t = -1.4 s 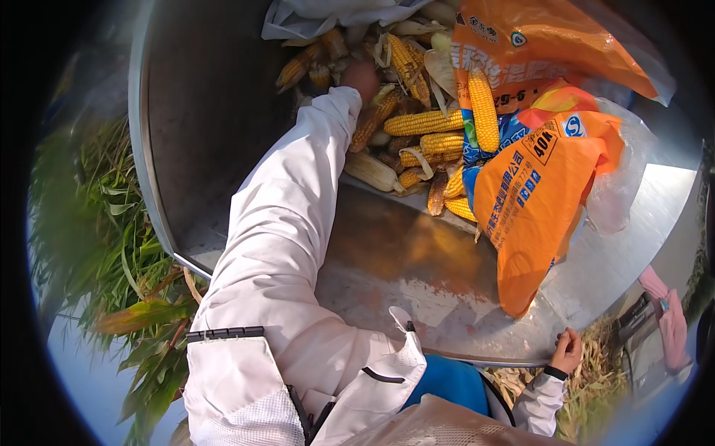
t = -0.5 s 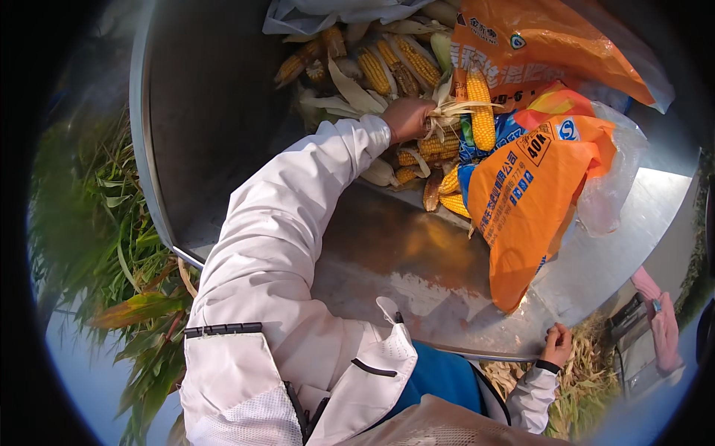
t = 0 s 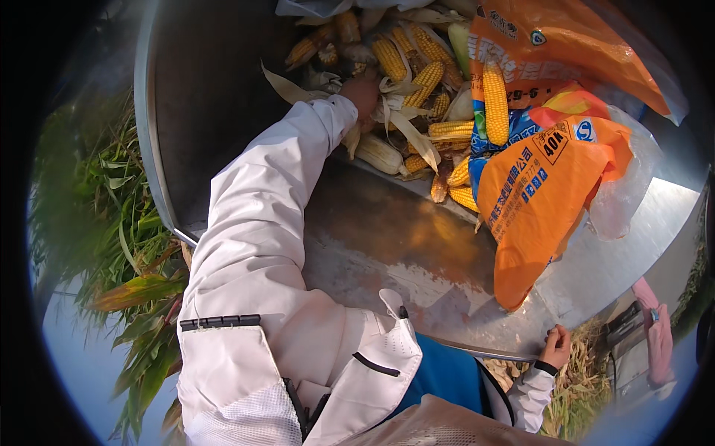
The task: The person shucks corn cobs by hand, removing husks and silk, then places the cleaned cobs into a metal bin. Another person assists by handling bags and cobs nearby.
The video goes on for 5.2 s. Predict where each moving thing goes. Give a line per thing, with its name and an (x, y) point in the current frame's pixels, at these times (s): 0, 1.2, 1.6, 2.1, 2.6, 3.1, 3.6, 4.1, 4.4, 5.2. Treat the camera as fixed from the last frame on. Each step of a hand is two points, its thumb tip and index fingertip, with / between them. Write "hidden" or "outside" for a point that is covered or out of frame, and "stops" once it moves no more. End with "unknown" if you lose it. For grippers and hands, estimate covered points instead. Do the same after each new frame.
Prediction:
bunch of dry corn husks: (393, 109) (376, 65) (335, 61) (484, 131) (619, 294) (599, 353) (585, 342) stops
slender corn cob with pale husk: hidden hidden hidden hidden (655, 348) (625, 421) (631, 321) (630, 313) (629, 312) (609, 249)
left hand: (377, 95)/(379, 73) (399, 59)/(405, 62) outside/(350, 8) (602, 324)/(569, 336) (620, 380)/(620, 368) (565, 398)/(571, 383) (616, 372)/(620, 340) (608, 368)/(622, 336) (607, 366)/(627, 330) (671, 260)/(654, 249)
right hand: (555, 330)/(556, 327) (552, 328)/(554, 326) (557, 325)/(560, 319) (566, 201)/(513, 169) (644, 334)/(655, 317) (615, 372)/(630, 361) (614, 370)/(633, 344) (651, 351)/(660, 325) (646, 341)/(651, 331) (589, 338)/(579, 343)

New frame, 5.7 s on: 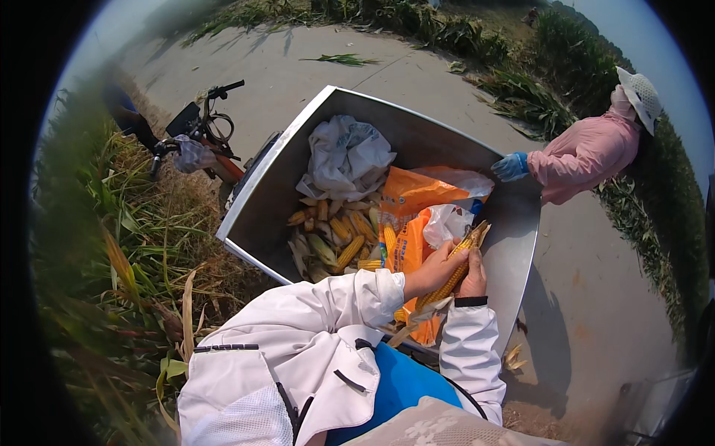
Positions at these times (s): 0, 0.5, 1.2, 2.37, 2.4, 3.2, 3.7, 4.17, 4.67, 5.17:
slender corn cob with pale husk: (456, 268) (454, 281) (417, 227) (403, 225) (404, 222) (325, 214) stops
large corn cob with green husk: (322, 250) (322, 250) (322, 250) (322, 250) (322, 250) (343, 261) (362, 220) (369, 238) (377, 232) (371, 217)
pale strip of corn husk: hidden hidden hidden (411, 300) (412, 299) (417, 314) (366, 206) (359, 223) (351, 220) (345, 203)
left hand: (465, 250)/(469, 246) (473, 270)/(469, 271) (407, 188)/(417, 195) (395, 207)/(399, 210) (390, 203)/(393, 204) (346, 248)/(346, 255) (376, 223)/(384, 217) (380, 243)/(387, 235) (383, 256)/(386, 234) (387, 240)/(380, 209)
right hand: (482, 249)/(467, 239) (496, 253)/(483, 256) (469, 282)/(458, 293) (412, 321)/(419, 315) (411, 321)/(418, 316) (410, 334)/(415, 339) (402, 205)/(401, 209) (414, 218)/(409, 214) (426, 217)/(414, 213) (420, 209)/(414, 204)

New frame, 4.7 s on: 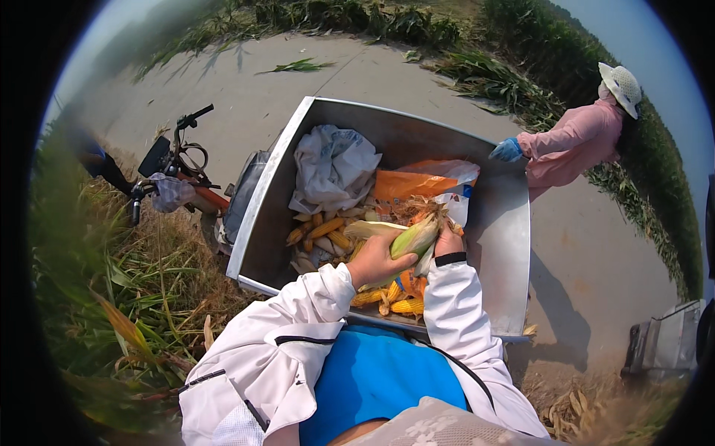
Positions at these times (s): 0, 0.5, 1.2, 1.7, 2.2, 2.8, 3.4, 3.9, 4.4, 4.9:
large corn cob with green husk: (413, 240) (405, 228) (396, 233) (368, 216) (382, 216) (381, 221) (386, 230) (414, 189) (438, 194) (398, 216)
pale strip of corn husk: (369, 231) (358, 215) hidden hidden hidden hidden hidden hidden hidden hidden
left hand: (414, 260)/(408, 238) (414, 244)/(398, 215) (397, 182)/(403, 187) (345, 161)/(359, 174) (365, 168)/(388, 178) (360, 170)/(386, 177) (355, 180)/(367, 186) (405, 253)/(396, 252) (405, 282)/(405, 259) (386, 206)/(408, 210)
right hand: (441, 215)/(428, 213) (433, 207)/(425, 204) (426, 195)/(417, 200) (412, 266)/(409, 275) (380, 277)/(387, 253) (391, 289)/(389, 272) (385, 292)/(382, 270) (419, 241)/(407, 233) (419, 244)/(421, 234) (386, 273)/(394, 252)

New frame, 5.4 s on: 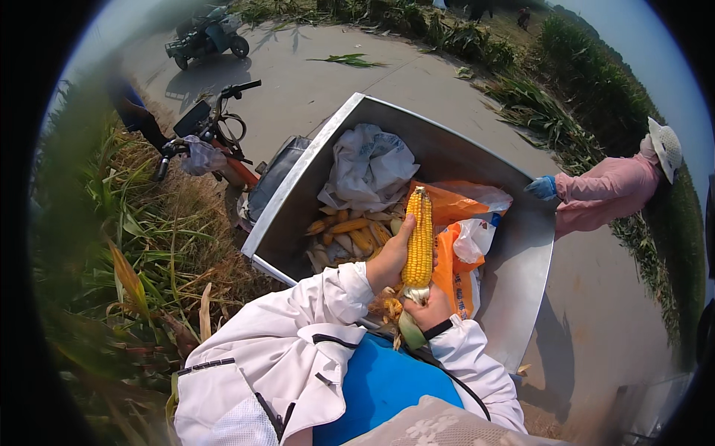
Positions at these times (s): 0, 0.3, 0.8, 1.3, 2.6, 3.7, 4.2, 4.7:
large corn cob with green husk: (418, 240) (412, 262) (378, 235) (359, 253) (396, 269) (375, 226) stops
green corn husk: hidden (408, 320) (471, 317) (567, 345) hidden hidden hidden hidden
left hand: (408, 214)/(433, 237) (412, 229)/(433, 256) (382, 213)/(396, 230) (358, 231)/(374, 245) (308, 207)/(306, 195) (294, 199)/(289, 183) stops
right hand: (402, 300)/(411, 283) (407, 325)/(415, 308) (469, 331)/(473, 307) (571, 341)/(590, 325) (411, 279)/(409, 285) (358, 243)/(357, 230) (320, 263)/(325, 256) (325, 283)/(332, 274)

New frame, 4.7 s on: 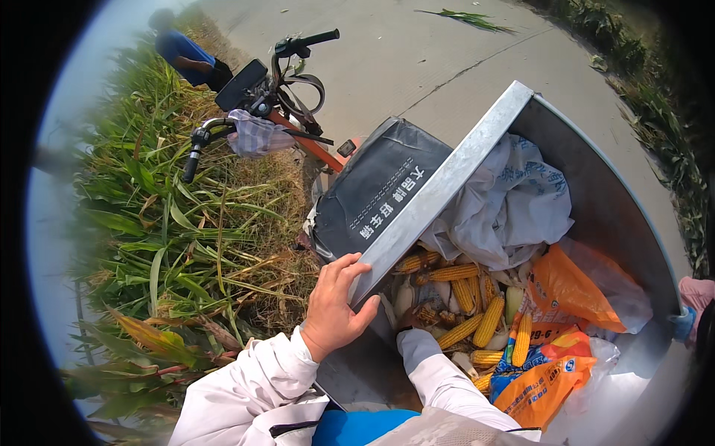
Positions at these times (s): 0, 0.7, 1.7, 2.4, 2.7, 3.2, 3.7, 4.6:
short corn cob with ragged husk: (404, 299) (436, 290) (466, 422) (504, 438) (490, 444) (495, 439) (496, 445) (491, 443)
left hand: (374, 300)/(366, 267) (380, 296)/(369, 261) (433, 430)/(469, 405) outside/(501, 430) outside/(503, 442) outside/(498, 437) outside outside
right hand: (403, 325)/(415, 313) (442, 318)/(439, 307) (500, 423)/(479, 402) (501, 439)/(514, 418) outside/(522, 426) (497, 444)/(510, 430) (508, 445)/(515, 429) (510, 436)/(513, 422)

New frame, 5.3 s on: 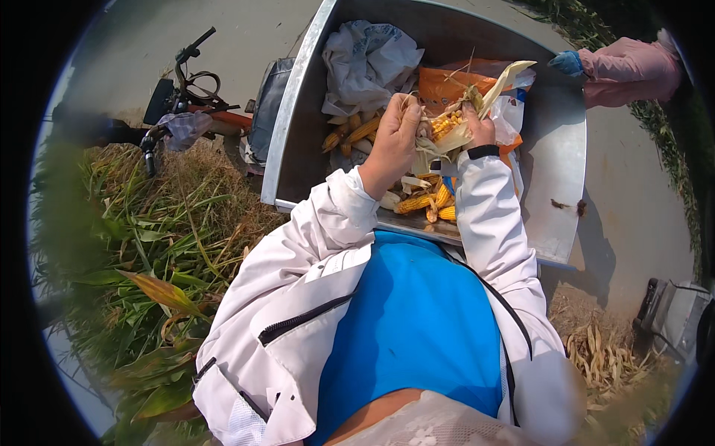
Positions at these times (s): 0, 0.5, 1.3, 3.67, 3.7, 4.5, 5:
corn cob in cream husk: (390, 201) (390, 201) (390, 201) (390, 201) (390, 201) (386, 177) (390, 138)
left hand: (420, 107)/(423, 112) (433, 161)/(427, 133) (425, 154)/(429, 145) (300, 108)/(279, 90) (301, 108)/(281, 90) (307, 99)/(286, 82) (391, 129)/(384, 113)
right hand: (468, 101)/(463, 102) (470, 97)/(462, 94) (454, 109)/(445, 107) (474, 158)/(476, 141) (450, 163)/(451, 146) (390, 189)/(390, 192) (405, 117)/(401, 111)

